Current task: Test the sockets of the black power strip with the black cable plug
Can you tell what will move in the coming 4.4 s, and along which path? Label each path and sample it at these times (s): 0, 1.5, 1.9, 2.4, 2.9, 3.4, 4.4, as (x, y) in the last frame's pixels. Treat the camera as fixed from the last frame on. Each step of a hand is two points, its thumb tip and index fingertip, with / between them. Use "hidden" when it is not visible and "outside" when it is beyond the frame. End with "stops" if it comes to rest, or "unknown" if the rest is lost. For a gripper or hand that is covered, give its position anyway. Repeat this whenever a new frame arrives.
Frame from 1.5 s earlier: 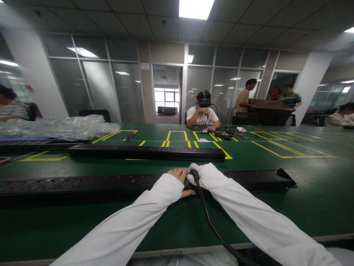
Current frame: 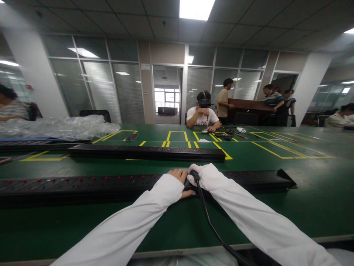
black cable plug: (195, 176) (196, 176) (195, 177) (195, 176) (205, 167) (207, 171) (205, 174)
right hand: (190, 175)/(191, 171) (190, 176)/(191, 171) (190, 177)/(191, 172) (190, 176)/(191, 171) (198, 166)/(198, 169) (200, 170)/(202, 169) (200, 173)/(201, 171)

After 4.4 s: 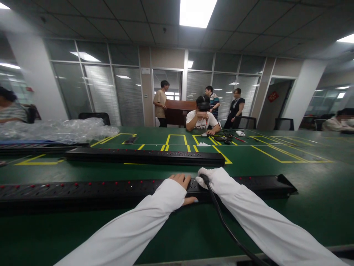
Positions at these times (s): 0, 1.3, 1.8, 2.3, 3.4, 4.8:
black cable plug: (205, 180) (206, 183) (209, 194) (211, 195) (215, 199) (214, 200)
long black power strip: (142, 191) (144, 192) (148, 197) (146, 211) (153, 208) (156, 208)
left hand: (196, 200)/(191, 178) (203, 199)/(199, 176) (206, 208)/(200, 179) (215, 218)/(204, 187) (210, 215)/(202, 186) (209, 214)/(202, 186)
right hand: (199, 178)/(201, 176) (201, 181)/(202, 179) (202, 187)/(206, 187) unknown

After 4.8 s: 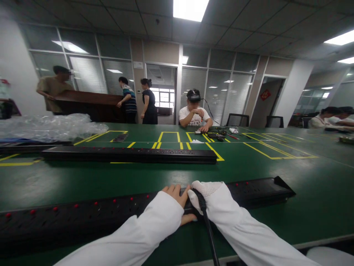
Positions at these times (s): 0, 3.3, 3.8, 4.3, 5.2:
black cable plug: (200, 199) hidden (183, 160) (183, 157) hidden
long black power strip: (138, 210) hidden (149, 173) (148, 173) (151, 173)

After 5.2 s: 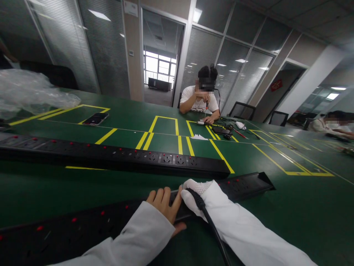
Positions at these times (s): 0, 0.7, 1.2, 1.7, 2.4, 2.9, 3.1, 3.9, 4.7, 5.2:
black cable plug: hidden (196, 198) (196, 197) (199, 194) (213, 191) (210, 200) (209, 199) (210, 199) (211, 195) (211, 199)

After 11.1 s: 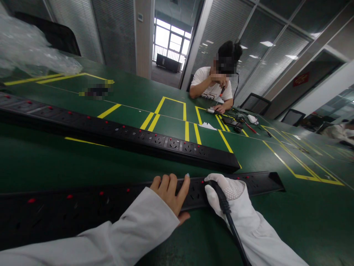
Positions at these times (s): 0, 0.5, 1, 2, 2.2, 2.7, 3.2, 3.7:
black cable plug: (220, 197) (220, 196) (222, 189) (222, 191) (222, 191) (222, 191) (222, 192) (224, 189)

